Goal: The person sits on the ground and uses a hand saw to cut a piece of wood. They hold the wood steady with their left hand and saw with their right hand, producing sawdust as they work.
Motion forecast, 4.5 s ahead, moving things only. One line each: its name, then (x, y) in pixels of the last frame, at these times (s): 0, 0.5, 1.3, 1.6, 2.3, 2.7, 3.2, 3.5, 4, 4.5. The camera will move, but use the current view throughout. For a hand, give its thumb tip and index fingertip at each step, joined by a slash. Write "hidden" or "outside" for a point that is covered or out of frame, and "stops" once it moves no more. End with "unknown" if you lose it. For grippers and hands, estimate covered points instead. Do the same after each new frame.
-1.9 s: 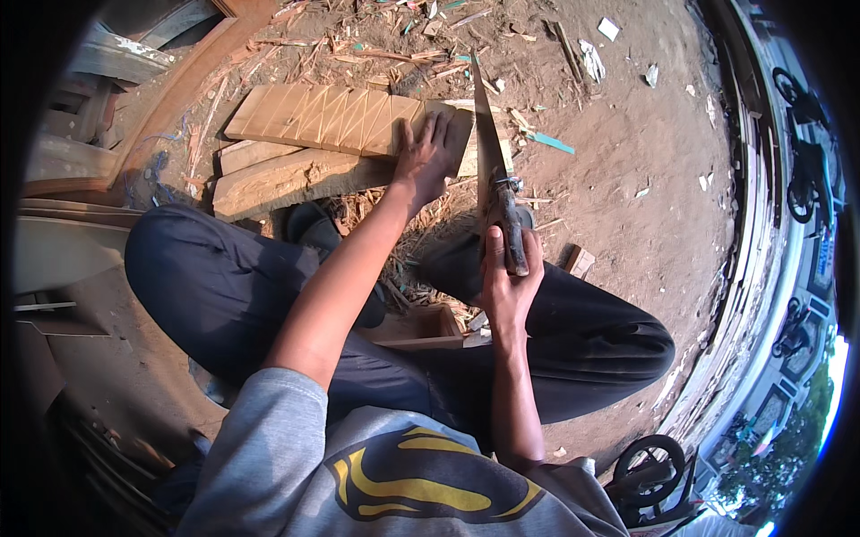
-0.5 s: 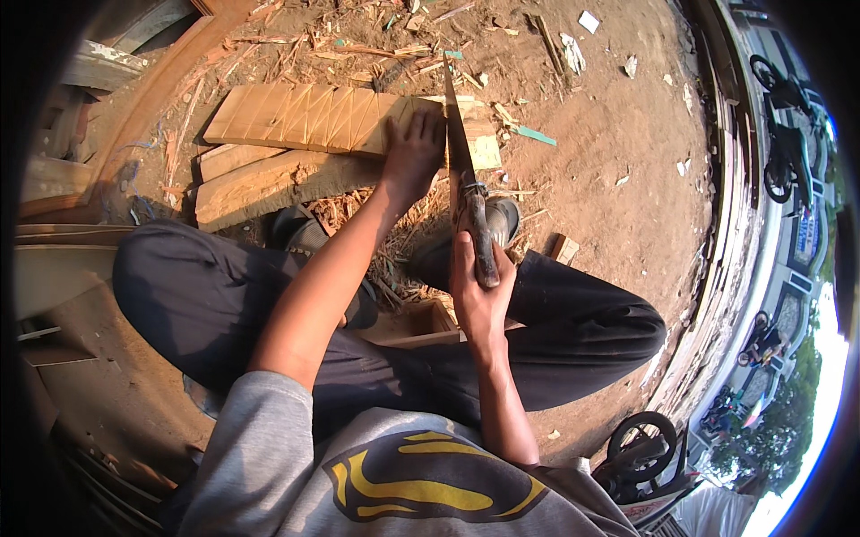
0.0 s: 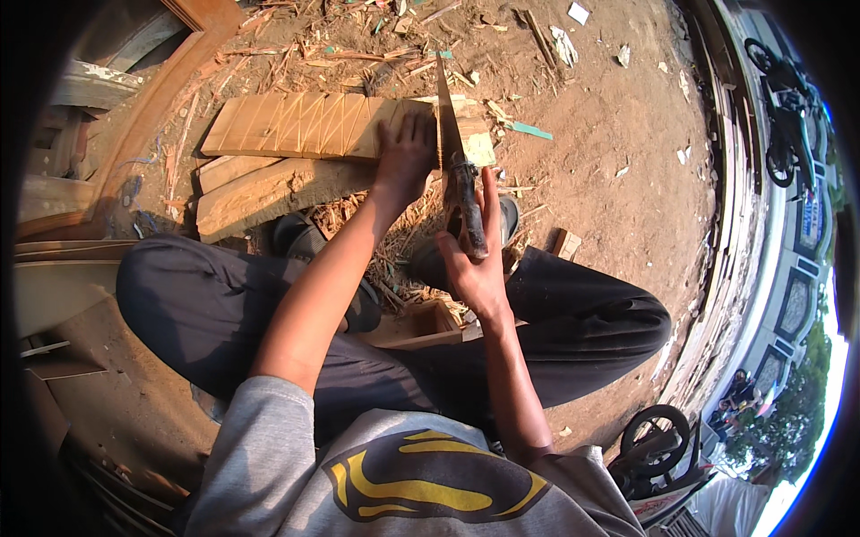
hand saw: (456, 156) (459, 185) (456, 188) (455, 186) (464, 189) (467, 182) (466, 183) (454, 171) (462, 173) (454, 182)
left hand: (415, 162)/(426, 122) (415, 165)/(425, 124) (417, 164)/(428, 124) (418, 163)/(429, 123) (415, 145)/(432, 121) (417, 162)/(431, 119) (425, 171)/(430, 121) (421, 167)/(429, 124) stops
right hand: (449, 238)/(487, 171) (455, 279)/(482, 212) (451, 277)/(474, 248) (444, 272)/(462, 262) (440, 274)/(445, 288) (455, 267)/(453, 269) (457, 265)/(453, 258) (459, 245)/(468, 243) (471, 233)/(464, 257) (452, 235)/(447, 267)

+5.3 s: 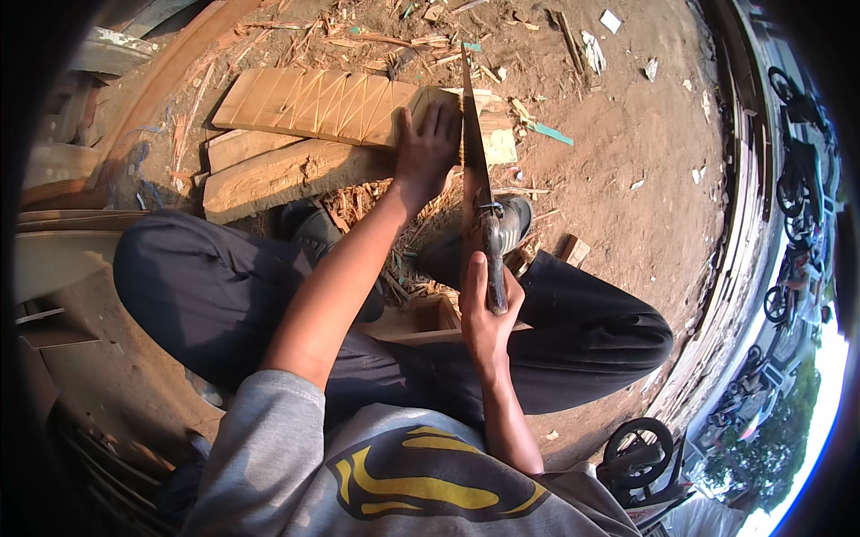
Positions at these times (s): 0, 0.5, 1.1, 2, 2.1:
hand saw: (480, 188) (476, 185) (477, 148) (474, 172) (468, 168)
right hand: (477, 254)/(470, 285) (465, 253)/(460, 274) (467, 207)/(464, 222) (452, 237)/(450, 249) (452, 236)/(450, 248)

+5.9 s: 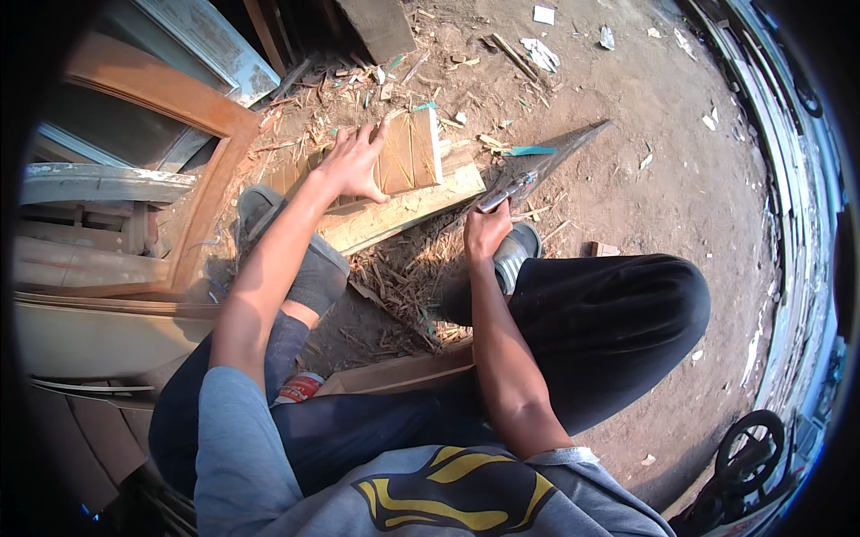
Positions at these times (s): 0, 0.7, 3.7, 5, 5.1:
hand saw: (533, 170) (537, 164) (459, 222) (452, 199) (459, 212)
wooden board with zigzag grooves: (352, 164) (363, 196) (369, 186) stops
left hand: (381, 202)/(383, 121) (389, 229)/(413, 154) (432, 156)/(423, 147) (423, 156)/(418, 151) (424, 155)/(420, 150)
right hand: (480, 201)/(485, 196) (497, 199)/(504, 187) (466, 290)/(468, 306) (463, 274)/(468, 290) (469, 289)/(472, 305)

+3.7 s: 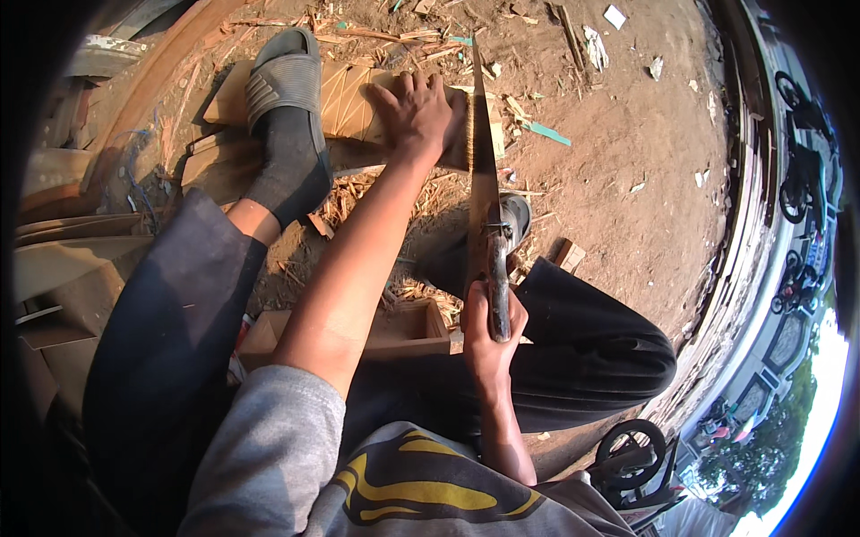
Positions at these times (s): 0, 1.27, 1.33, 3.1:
hand saw: (486, 199) (483, 166) (487, 184) (480, 184)
right hand: (476, 279)/(472, 296) (474, 258)/(472, 276) (477, 276)/(474, 294) (468, 271)/(468, 294)

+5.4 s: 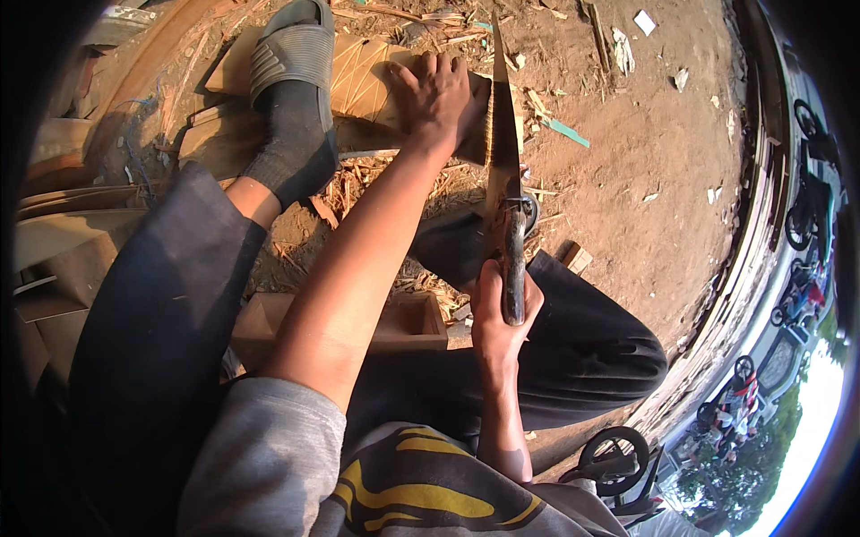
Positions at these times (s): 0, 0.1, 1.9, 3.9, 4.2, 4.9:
hand saw: (507, 177) (507, 154) (508, 140) (501, 192) (507, 150) (505, 168)
left hand: (453, 78)/(455, 66) (456, 80)/(457, 65) (452, 71)/(457, 59) (472, 92)/(444, 70) (472, 89)/(450, 65) (465, 88)/(451, 61)
right hand: (485, 258)/(484, 283) (488, 243)/(486, 269) (487, 223)/(484, 246) (486, 284)/(484, 305) (488, 246)/(483, 260) (491, 263)/(486, 283)

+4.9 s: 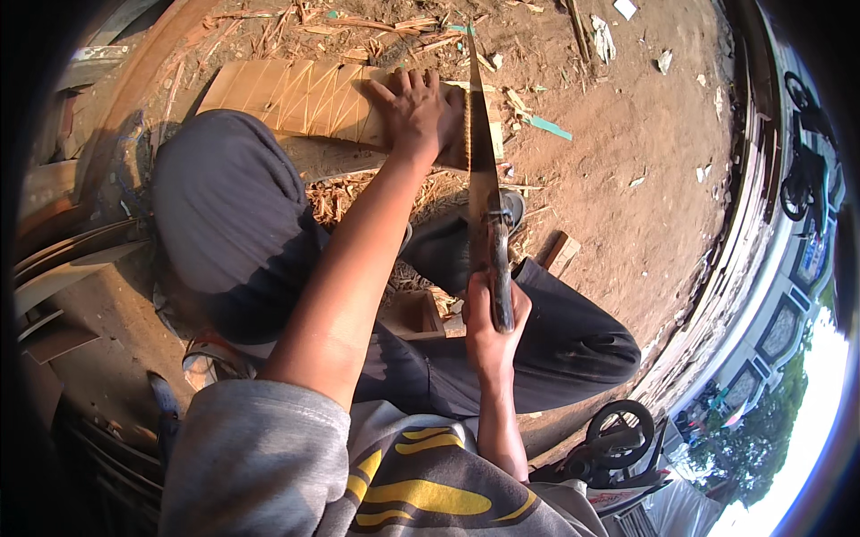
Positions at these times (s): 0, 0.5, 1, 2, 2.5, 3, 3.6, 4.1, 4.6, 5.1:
hand saw: (486, 188) (490, 171) (488, 161) (489, 173) (487, 192) (487, 211) (482, 210) (484, 203) (489, 172) (491, 161)
right hand: (476, 278)/(473, 295) (476, 263)/(473, 282) (477, 256)/(473, 275) (477, 265)/(475, 279) (471, 296)/(470, 309) (470, 306)/(465, 318) (463, 310)/(460, 318) (473, 288)/(471, 308) (477, 262)/(474, 281) (471, 250)/(470, 268)

